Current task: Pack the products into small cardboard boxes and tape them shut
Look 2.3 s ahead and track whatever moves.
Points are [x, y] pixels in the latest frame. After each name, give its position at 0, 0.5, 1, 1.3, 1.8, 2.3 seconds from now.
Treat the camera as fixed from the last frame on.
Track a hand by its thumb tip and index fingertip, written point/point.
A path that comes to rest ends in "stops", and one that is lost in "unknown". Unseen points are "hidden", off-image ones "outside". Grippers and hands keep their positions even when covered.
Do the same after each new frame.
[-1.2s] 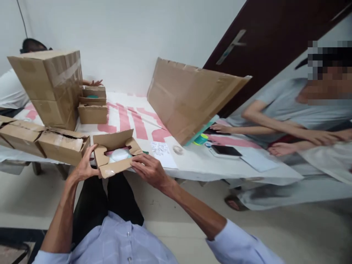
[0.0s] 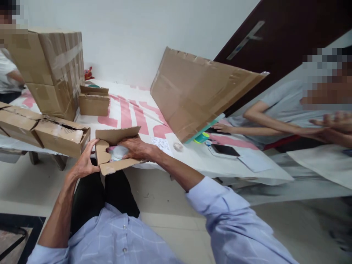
small open cardboard box: [117, 152] [116, 148] [116, 146] stops
white, pink and teal soft packet: [118, 153] [116, 150] [119, 128] [128, 117] [118, 111] [112, 110]
right hand: [121, 156]/[117, 147] [122, 156]/[115, 148] [128, 136]/[118, 118] [133, 123]/[123, 105] [146, 106]/[133, 89] [125, 105]/[119, 109]

